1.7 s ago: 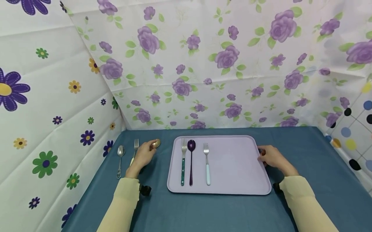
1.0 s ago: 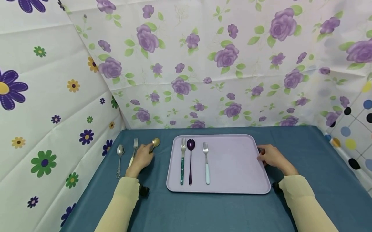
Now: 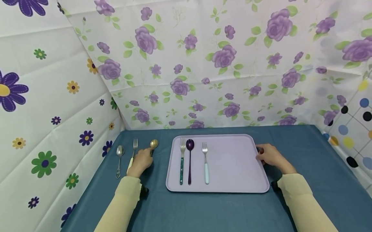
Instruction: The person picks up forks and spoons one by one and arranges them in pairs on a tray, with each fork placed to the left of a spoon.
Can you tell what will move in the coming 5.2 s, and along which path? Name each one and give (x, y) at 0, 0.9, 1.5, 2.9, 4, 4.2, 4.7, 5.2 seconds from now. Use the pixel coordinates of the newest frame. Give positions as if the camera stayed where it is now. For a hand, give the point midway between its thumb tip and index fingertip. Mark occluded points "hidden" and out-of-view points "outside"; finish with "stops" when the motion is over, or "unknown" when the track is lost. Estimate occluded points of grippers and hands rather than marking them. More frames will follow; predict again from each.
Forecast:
gold spoon with dark green handle: (148, 157) (151, 153) (156, 152) (172, 151) (187, 154) (190, 154) (196, 152) (199, 153)
left hand: (151, 152) (153, 146) (157, 145) (172, 144) (186, 146) (188, 146) (194, 145) (198, 146)

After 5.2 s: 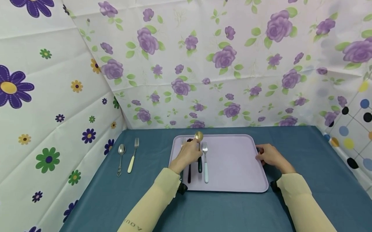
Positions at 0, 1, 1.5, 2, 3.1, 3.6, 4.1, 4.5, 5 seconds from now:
gold spoon with dark green handle: (199, 152) (210, 156) (212, 159) (215, 161) stops
left hand: (198, 145) (208, 151) (211, 156) (213, 161) (212, 162) (212, 162) (209, 152) (198, 141) (191, 140)

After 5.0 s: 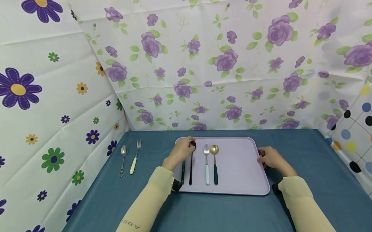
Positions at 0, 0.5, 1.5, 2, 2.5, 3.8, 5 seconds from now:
left hand: (193, 142) (186, 139) (167, 140) (160, 142) (153, 144) (137, 150) (138, 154)

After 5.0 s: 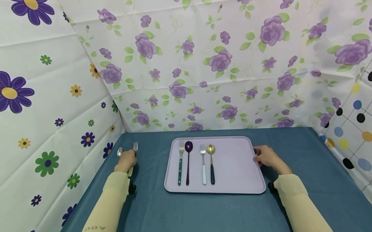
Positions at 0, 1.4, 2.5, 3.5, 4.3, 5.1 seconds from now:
fork with cream handle: (133, 159) (144, 155) (153, 152) (161, 150) (170, 147) (177, 146)
left hand: (134, 155) (144, 151) (153, 148) (161, 145) (170, 142) (178, 142)

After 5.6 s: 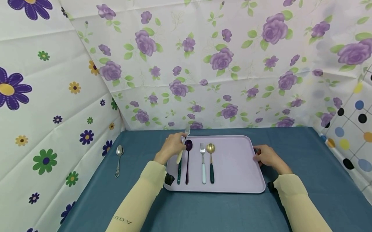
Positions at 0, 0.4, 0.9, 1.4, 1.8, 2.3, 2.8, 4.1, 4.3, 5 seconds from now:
fork with cream handle: (183, 144) (186, 145) (192, 146) (201, 147) (208, 149) (214, 154) (219, 155) (227, 163) stops
left hand: (184, 140) (186, 141) (193, 142) (202, 145) (208, 147) (211, 156) (217, 157) (225, 164) stops

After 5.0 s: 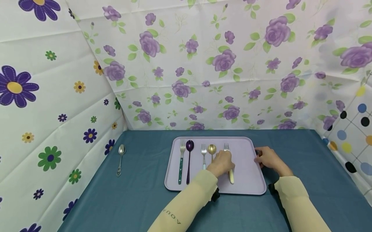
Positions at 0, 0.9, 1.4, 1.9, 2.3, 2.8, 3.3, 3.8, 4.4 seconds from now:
left hand: (227, 164) (225, 153) (217, 148) (212, 147) (206, 145) (199, 142) (193, 140) (185, 140) (174, 136)

